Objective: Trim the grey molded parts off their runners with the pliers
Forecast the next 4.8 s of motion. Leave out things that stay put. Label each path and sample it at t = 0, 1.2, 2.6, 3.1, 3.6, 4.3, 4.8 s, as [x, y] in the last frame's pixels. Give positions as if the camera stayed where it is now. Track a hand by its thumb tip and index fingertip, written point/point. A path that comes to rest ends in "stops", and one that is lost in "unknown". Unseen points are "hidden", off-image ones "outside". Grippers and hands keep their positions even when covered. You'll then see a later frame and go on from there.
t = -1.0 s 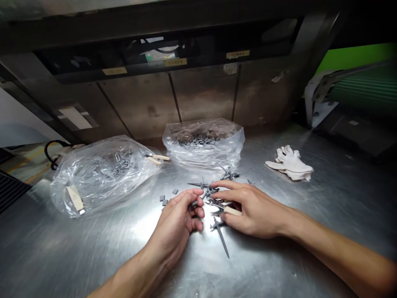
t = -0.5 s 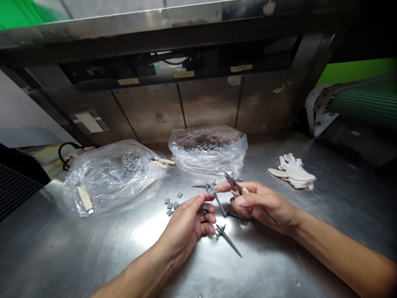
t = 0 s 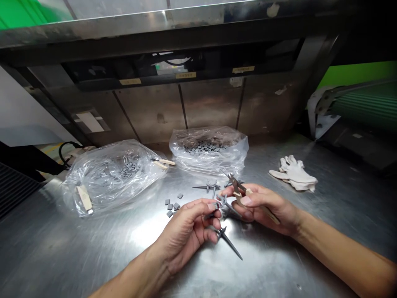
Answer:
cream-handled cutting pliers: [239, 189] [232, 210] [236, 207] [256, 192] [239, 179] [240, 183] [239, 210]
grey plastic runner: [228, 207] [220, 202] [226, 207] [233, 213] stops
grey plastic runner: [235, 183] [235, 183] [235, 183] [235, 183] [233, 181] [232, 188] [227, 210]
handful of small grey molded parts: [208, 215] hidden hidden [207, 206] [203, 210] [206, 218] [209, 217]
left hand: [215, 206]/[219, 206] [217, 199]/[212, 193] [215, 201]/[211, 195] [210, 199]/[212, 200] [206, 198]/[211, 204] [213, 202]/[219, 204] [218, 204]/[224, 206]
right hand: [240, 201]/[222, 197] [232, 218]/[229, 219] [238, 213]/[232, 219] [260, 195]/[245, 182] [244, 182]/[236, 175] [241, 190]/[238, 188] [237, 207]/[232, 209]

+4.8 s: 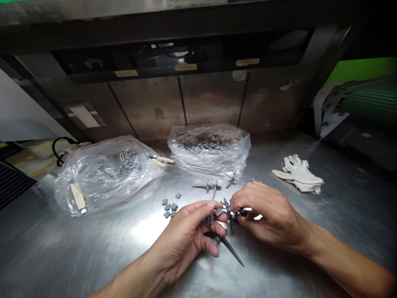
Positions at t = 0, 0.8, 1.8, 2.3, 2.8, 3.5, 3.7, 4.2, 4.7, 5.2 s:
cream-handled cutting pliers: [242, 213] [238, 215] [248, 204] [239, 214] [237, 216] [237, 218] [236, 217] [237, 216] [238, 217] [243, 210]
grey plastic runner: [229, 214] [223, 195] [223, 193] [221, 197] [226, 208] [228, 212] [228, 211] [228, 212] [229, 211] [232, 205]
handful of small grey molded parts: [209, 220] hidden [208, 222] [202, 215] [198, 210] [197, 214] hidden hidden hidden hidden
left hand: [219, 206]/[225, 208] [214, 207]/[214, 196] [218, 203]/[221, 212] [216, 200]/[213, 197] [219, 206]/[217, 204] [219, 208]/[219, 205] [220, 209]/[220, 206] [220, 209]/[219, 205] [219, 207]/[218, 206] [215, 203]/[213, 201]
right hand: [239, 210]/[233, 212] [241, 226]/[228, 221] [241, 222]/[226, 204] [242, 227]/[236, 234] [238, 226]/[231, 225] [238, 226]/[232, 230] [238, 224]/[236, 231] [238, 223]/[233, 229] [239, 223]/[246, 232] [245, 219]/[250, 226]

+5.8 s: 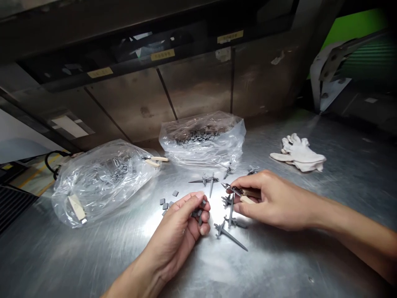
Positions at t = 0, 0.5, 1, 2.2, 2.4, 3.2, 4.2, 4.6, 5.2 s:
cream-handled cutting pliers: [239, 193] [236, 197] [237, 193] [236, 210] [236, 209] [235, 211] [242, 197] [250, 160] [229, 163]
grey plastic runner: [231, 205] [227, 201] [220, 196] [215, 192] [217, 194] [217, 197] [224, 189] [225, 186] [225, 186]
handful of small grey molded parts: [198, 212] [196, 215] [210, 232] hidden hidden hidden hidden [203, 218] [201, 220]
left hand: [205, 193]/[206, 200] [203, 195]/[207, 202] [222, 205]/[224, 206] [218, 203]/[213, 195] [220, 206]/[215, 198] [221, 206]/[217, 200] [217, 202]/[215, 197] [214, 198]/[215, 205] [206, 197]/[215, 203]
right hand: [240, 207]/[243, 209] [236, 208]/[234, 207] [217, 211]/[226, 200] [243, 226]/[242, 233] [242, 223]/[239, 230] [243, 221]/[245, 231] [246, 207]/[256, 214] [251, 167]/[243, 163] [230, 169]/[222, 167]

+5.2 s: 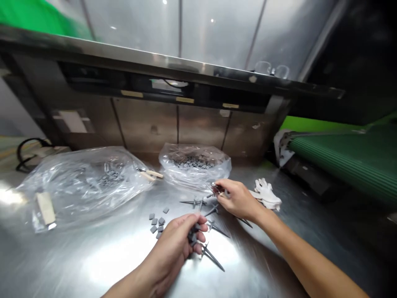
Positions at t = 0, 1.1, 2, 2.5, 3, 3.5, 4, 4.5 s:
cream-handled cutting pliers: [220, 190] [229, 212] [217, 223] [216, 224] [216, 224] [217, 224] [216, 223] [219, 220]
grey plastic runner: [213, 193] [208, 210] [209, 212] [210, 212] [211, 210] [212, 209] [210, 210] [208, 216]
handful of small grey molded parts: [193, 236] [190, 230] [194, 230] [195, 231] [198, 230] [199, 230] [199, 230] [191, 221]
left hand: [200, 215]/[206, 222] [202, 214]/[202, 213] [204, 214]/[203, 211] [204, 214]/[203, 211] [207, 216]/[202, 211] [207, 217]/[204, 213] [206, 217]/[204, 213] [198, 209]/[198, 207]
right hand: [219, 196]/[213, 192] [221, 223]/[219, 223] [217, 232]/[225, 239] [219, 233]/[223, 240] [218, 231]/[216, 239] [219, 231]/[224, 237] [220, 230]/[226, 237] [224, 229]/[229, 234]

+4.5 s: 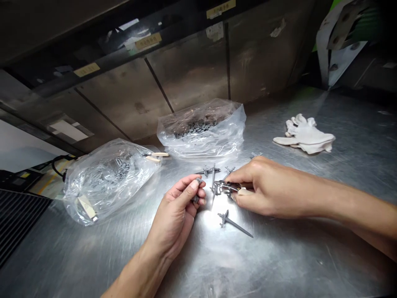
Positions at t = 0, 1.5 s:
cream-handled cutting pliers: [233, 188] [231, 165]
grey plastic runner: [218, 187] [210, 182]
handful of small grey molded parts: [197, 197] [182, 195]
left hand: [202, 183]/[202, 180] [183, 177]/[186, 181]
right hand: [242, 197]/[249, 202] [219, 179]/[222, 175]

